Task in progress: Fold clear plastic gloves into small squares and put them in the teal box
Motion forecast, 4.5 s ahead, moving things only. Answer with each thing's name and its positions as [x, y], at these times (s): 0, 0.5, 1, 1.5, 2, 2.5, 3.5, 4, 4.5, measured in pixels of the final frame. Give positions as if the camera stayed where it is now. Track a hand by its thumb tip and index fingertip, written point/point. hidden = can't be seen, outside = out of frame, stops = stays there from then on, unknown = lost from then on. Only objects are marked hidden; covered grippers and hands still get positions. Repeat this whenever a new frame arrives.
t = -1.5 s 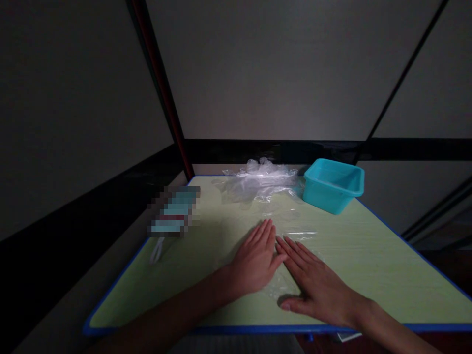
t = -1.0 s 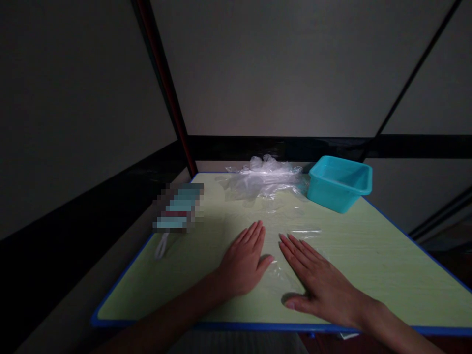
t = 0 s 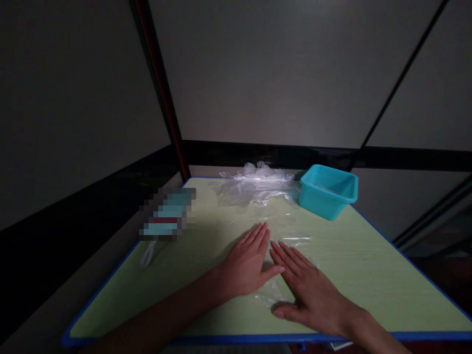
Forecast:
left hand: [280, 269]/[269, 232] [278, 269]/[271, 235] [236, 260]/[236, 231] [267, 251]/[262, 226] [280, 263]/[274, 234] [272, 264]/[270, 235] [234, 256]/[234, 229] [234, 256]/[234, 229] [231, 244]/[227, 218]

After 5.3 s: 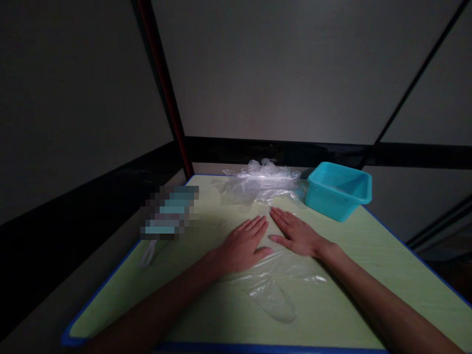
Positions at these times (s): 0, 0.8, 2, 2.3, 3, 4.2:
left hand: [271, 253]/[269, 224] [251, 250]/[252, 221] [242, 242]/[241, 214] [260, 270]/[262, 234] [258, 286]/[262, 238] [242, 225]/[268, 248]

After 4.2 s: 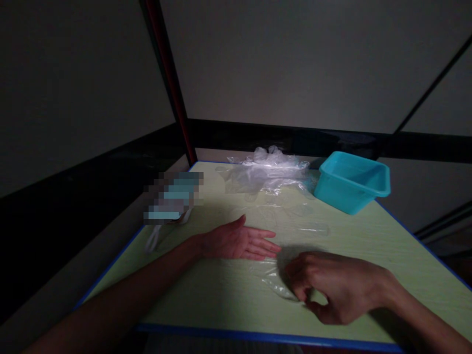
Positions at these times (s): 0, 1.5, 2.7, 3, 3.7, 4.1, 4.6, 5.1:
clear plastic glove: [276, 241] [276, 235] [276, 235] [273, 234] [272, 230] stops
left hand: [249, 214]/[276, 238] [251, 210]/[276, 239] [243, 202]/[269, 223] [239, 196]/[263, 208] [279, 304]/[294, 253] [280, 304]/[292, 252] [279, 298]/[291, 253] [251, 294]/[262, 249]
right hand: [321, 310]/[313, 317] [303, 246]/[302, 250] [294, 232]/[298, 237] [296, 225]/[294, 227] [287, 232]/[271, 213] [287, 222]/[280, 201] [278, 226]/[278, 202] [277, 226]/[279, 201]

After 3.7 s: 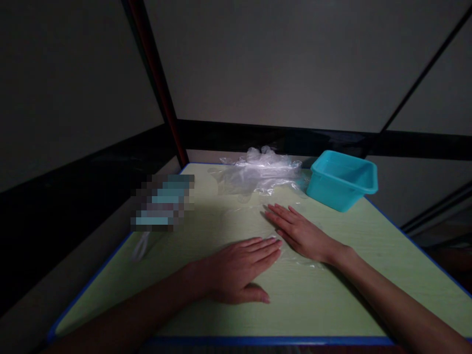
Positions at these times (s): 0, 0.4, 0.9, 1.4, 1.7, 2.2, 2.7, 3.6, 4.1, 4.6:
left hand: [273, 306]/[287, 253] [274, 306]/[285, 252] [273, 300]/[285, 254] [245, 298]/[256, 251] [234, 302]/[248, 252] [276, 295]/[289, 250] [286, 322]/[299, 264] [288, 331]/[304, 269] [253, 342]/[270, 272] [202, 343]/[220, 279]
right hand: [280, 232]/[264, 214] [280, 223]/[273, 201] [271, 226]/[271, 202] [270, 227]/[272, 202] [271, 226]/[271, 202] [281, 214]/[281, 193] [278, 219]/[275, 197] [273, 232]/[270, 204] stops

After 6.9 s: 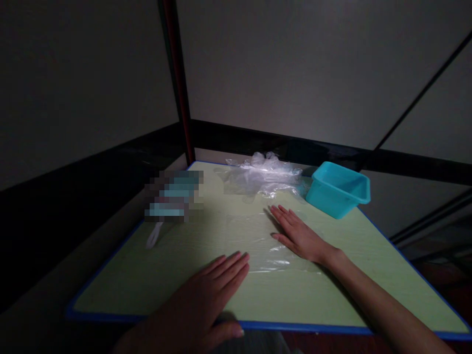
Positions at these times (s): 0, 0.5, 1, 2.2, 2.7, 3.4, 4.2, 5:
left hand: [239, 333]/[255, 270] [210, 328]/[227, 271] [232, 273]/[246, 244] [246, 221]/[253, 211] [256, 223]/[261, 205] [263, 229]/[269, 209] stops
right hand: [274, 237]/[270, 210] [275, 233]/[270, 208] [287, 215]/[282, 204] [285, 195]/[286, 199] [291, 217]/[288, 215] [281, 242]/[269, 213] [297, 217]/[287, 217] [287, 204]/[285, 204]

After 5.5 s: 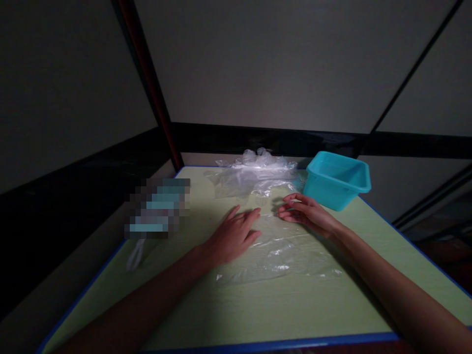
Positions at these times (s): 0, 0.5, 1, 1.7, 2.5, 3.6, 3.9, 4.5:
left hand: [259, 234]/[264, 214] [258, 234]/[263, 214] [257, 234]/[263, 213] [257, 234]/[263, 215] [255, 233]/[263, 214] [265, 255]/[275, 254] stops
right hand: [287, 204]/[286, 202] [288, 212]/[289, 216] [283, 206]/[280, 206] [290, 210]/[288, 210] [290, 213]/[288, 214] [295, 208]/[290, 217] [293, 212]/[290, 218] [296, 214]/[284, 210]

